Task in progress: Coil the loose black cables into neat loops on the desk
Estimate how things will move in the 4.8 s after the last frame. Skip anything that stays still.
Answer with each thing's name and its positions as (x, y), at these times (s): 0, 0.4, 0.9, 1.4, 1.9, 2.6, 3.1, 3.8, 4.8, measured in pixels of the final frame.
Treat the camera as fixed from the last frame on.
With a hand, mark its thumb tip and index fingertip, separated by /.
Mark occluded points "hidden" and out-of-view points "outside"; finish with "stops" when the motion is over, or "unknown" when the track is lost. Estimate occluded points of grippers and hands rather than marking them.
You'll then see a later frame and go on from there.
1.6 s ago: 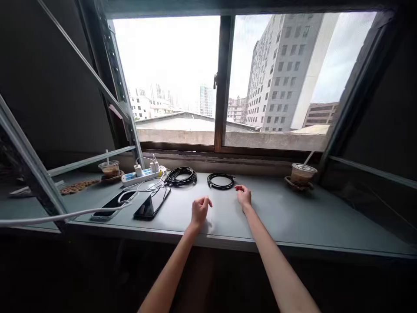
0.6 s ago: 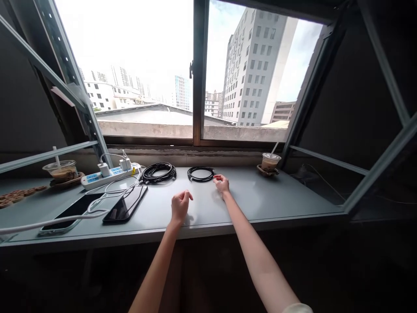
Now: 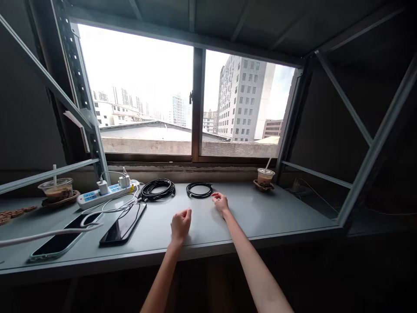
left hand: (190, 209)/(184, 222) (189, 209)/(185, 221) (195, 213)/(192, 224) (203, 220)/(202, 231) (203, 220)/(199, 230) (204, 225)/(199, 232) (199, 215)/(194, 224) (171, 192)/(166, 187) (161, 183)/(163, 183)
right hand: (211, 195)/(212, 194) (209, 200)/(210, 199) (206, 207)/(207, 206) (212, 205)/(214, 206) (214, 206)/(213, 211) (213, 202)/(211, 207) (196, 199)/(195, 199) (196, 198)/(198, 201) (197, 198)/(200, 200)

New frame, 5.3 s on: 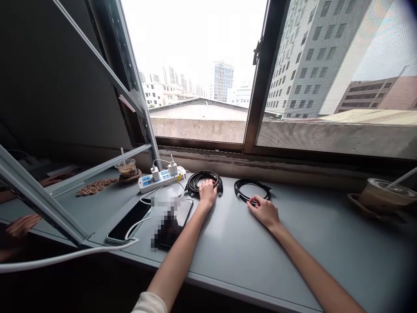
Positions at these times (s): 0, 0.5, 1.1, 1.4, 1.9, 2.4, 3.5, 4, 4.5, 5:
black coiled cable: (203, 183) (191, 174) (229, 229) (224, 216) (222, 218) (219, 222) (221, 226) (223, 230) stops
left hand: (217, 184)/(215, 185) (200, 170)/(203, 170) (238, 245)/(233, 246) (231, 233)/(220, 243) (229, 233)/(218, 242) (222, 231)/(214, 244) (226, 234)/(217, 253) (214, 221)/(214, 245) (208, 217)/(210, 239) (242, 262)/(222, 260)
right hand: (249, 203)/(251, 205) (250, 203)/(252, 205) (251, 202)/(253, 205) (249, 202)/(253, 203) (246, 204)/(250, 204) (246, 207)/(248, 208) (247, 205)/(252, 209) (245, 208)/(249, 211) (240, 215)/(244, 215) (245, 222)/(249, 222)

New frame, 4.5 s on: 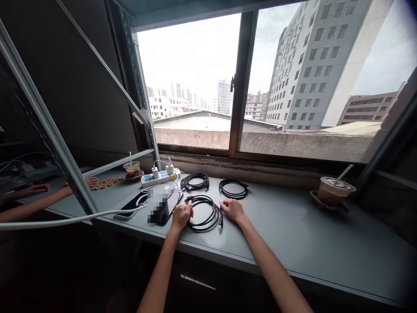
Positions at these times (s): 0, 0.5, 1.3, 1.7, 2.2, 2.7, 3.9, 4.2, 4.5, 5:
black coiled cable: (203, 213) (200, 214) (198, 213) (201, 207) (202, 205) (208, 206) (202, 205) (203, 197) (206, 196) (211, 193)
left hand: (191, 201)/(192, 218) (212, 232)/(198, 232) (209, 227)/(203, 232) (211, 220)/(203, 227) (204, 212)/(201, 219) (203, 214)/(201, 220) (201, 214)/(194, 205) (200, 212)/(196, 200) (202, 214)/(201, 198) (216, 211)/(219, 208)
right hand: (220, 204)/(223, 206) (223, 210)/(227, 211) (221, 210)/(225, 211) (219, 207)/(223, 213) (222, 208)/(225, 209) (227, 206)/(230, 206) (231, 199)/(233, 206) (246, 195)/(244, 196) (245, 196)/(241, 201) (219, 191)/(213, 189)

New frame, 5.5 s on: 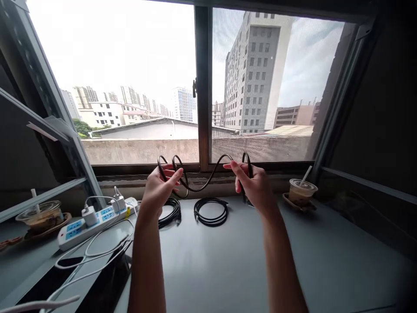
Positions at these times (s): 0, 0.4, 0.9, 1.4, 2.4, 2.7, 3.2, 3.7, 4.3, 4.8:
black coiled cable: (203, 177) (207, 180) (198, 179) (174, 175) (200, 187) (219, 186) (215, 197) (218, 186) (224, 178) (212, 171)
left hand: (186, 170)/(178, 169) (183, 168)/(181, 182) (170, 160)/(174, 182) (131, 160)/(144, 196) (166, 158)/(175, 196) (191, 166)/(192, 207) (208, 179)/(205, 190) (205, 175)/(198, 150) (202, 168)/(195, 160) (200, 174)/(178, 202)
right hand: (232, 163)/(225, 174) (225, 168)/(220, 166) (229, 164)/(223, 161) (222, 165)/(215, 159) (236, 155)/(220, 156) (213, 174)/(202, 186) (217, 191)/(215, 189) (230, 184)/(225, 183) (245, 183)/(242, 189) (233, 168)/(229, 166)

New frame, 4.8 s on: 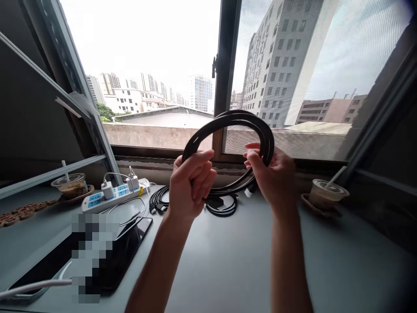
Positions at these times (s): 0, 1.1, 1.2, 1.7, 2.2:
black coiled cable: (228, 153) (223, 159) (220, 163) (221, 182) (220, 199)
left hand: (215, 153)/(187, 183) (199, 135)/(187, 167) (204, 137)/(187, 167) (213, 168)/(212, 161) (214, 188)/(212, 184)
right hand: (252, 154)/(247, 151) (243, 149)/(240, 162) (240, 150)/(245, 134) (230, 162)/(228, 158) (225, 188)/(225, 183)

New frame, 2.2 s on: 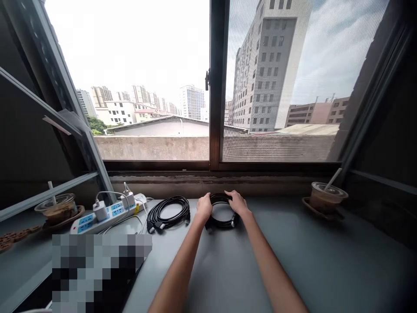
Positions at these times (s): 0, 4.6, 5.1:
left hand: (215, 199)/(212, 195) (239, 292)/(245, 296) unknown
right hand: (226, 198)/(225, 193) (229, 252)/(236, 260) (230, 236)/(235, 241)

